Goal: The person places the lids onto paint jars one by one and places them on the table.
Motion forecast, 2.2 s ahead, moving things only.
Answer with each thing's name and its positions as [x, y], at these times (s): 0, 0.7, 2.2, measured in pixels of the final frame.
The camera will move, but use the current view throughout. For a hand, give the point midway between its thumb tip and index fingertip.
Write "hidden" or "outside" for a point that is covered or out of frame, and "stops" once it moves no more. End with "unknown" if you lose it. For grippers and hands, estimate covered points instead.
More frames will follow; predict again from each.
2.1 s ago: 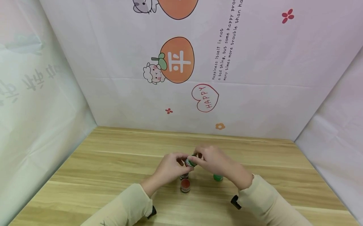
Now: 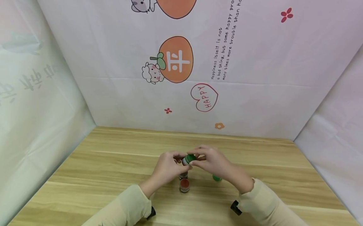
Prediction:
dark green paint jar with lid: [188, 160] [183, 154] [159, 163]
left hand: [194, 163] [188, 156] [164, 167]
right hand: [192, 159] [191, 154] [220, 157]

